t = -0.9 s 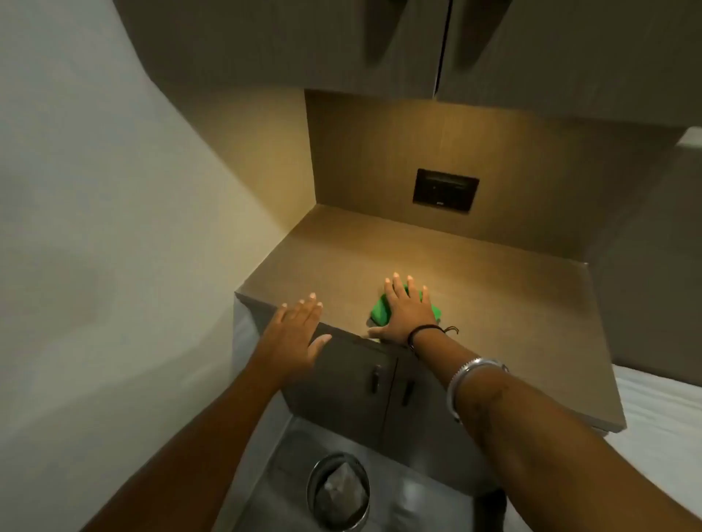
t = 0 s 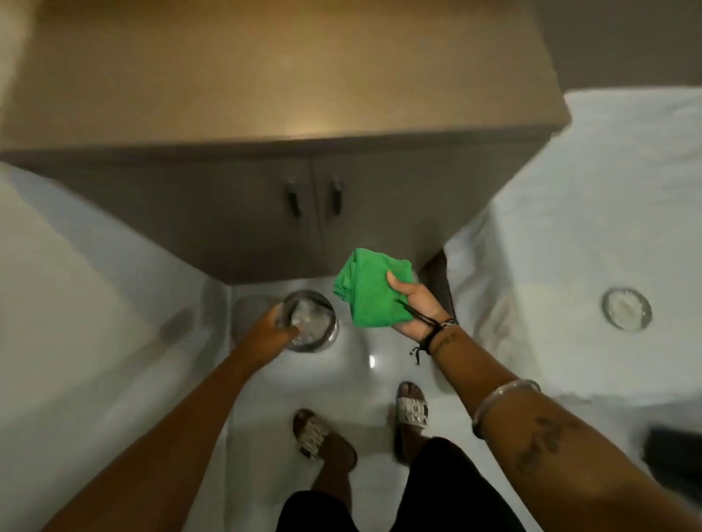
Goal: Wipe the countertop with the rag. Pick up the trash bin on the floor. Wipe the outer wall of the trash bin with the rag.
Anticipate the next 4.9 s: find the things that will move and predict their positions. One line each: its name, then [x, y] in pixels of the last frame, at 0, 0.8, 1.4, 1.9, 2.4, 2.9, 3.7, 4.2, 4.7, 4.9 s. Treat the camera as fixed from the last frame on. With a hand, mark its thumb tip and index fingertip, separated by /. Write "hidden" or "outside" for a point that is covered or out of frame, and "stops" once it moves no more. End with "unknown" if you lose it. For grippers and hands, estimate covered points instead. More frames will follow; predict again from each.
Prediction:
green folded rag: [375, 287] [363, 314] [338, 304] [305, 325] [308, 314] [303, 329] [344, 322] [346, 303] [346, 308] [317, 315]
perforated steel trash bin: [308, 321] [332, 315] [329, 324] [332, 335] [333, 326] [331, 328] [332, 340] [336, 323] [339, 329] [338, 322]
left hand: [303, 328]/[290, 307] [318, 323]/[325, 320] [306, 334]/[309, 324] [308, 352]/[310, 340] [320, 354]/[322, 343] [313, 352]/[314, 344] [315, 351]/[313, 341] [330, 347]/[328, 331] [331, 346]/[327, 330] [328, 351]/[325, 344]
right hand: [385, 276]/[370, 271] [364, 311]/[365, 303] [331, 308]/[337, 298] [301, 340]/[300, 323] [302, 329]/[299, 313] [296, 348]/[292, 333] [336, 321]/[335, 314] [343, 297]/[343, 294] [345, 299]/[342, 302] [318, 327]/[312, 315]

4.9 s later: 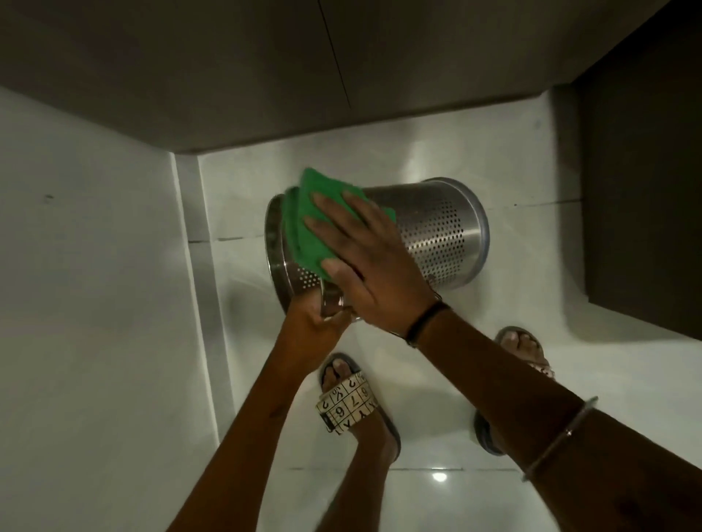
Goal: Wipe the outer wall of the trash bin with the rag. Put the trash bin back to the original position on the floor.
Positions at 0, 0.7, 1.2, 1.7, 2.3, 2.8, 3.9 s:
green folded rag: [324, 222] [428, 238] [372, 307] [335, 316] [324, 282] [304, 265] [331, 18]
perforated steel trash bin: [378, 243] [377, 292] [363, 353] [347, 360] [323, 308] [305, 299] [283, 293]
left hand: [360, 305]/[352, 290] [350, 300]/[339, 275] [325, 366]/[327, 341] [310, 372]/[320, 357] [312, 379]/[315, 348] [300, 358]/[302, 348] [381, 340]/[318, 281]
right hand: [327, 254]/[314, 221] [426, 256]/[423, 235] [374, 338]/[363, 307] [340, 340]/[334, 306] [330, 312]/[323, 271] [299, 295]/[298, 251] unknown

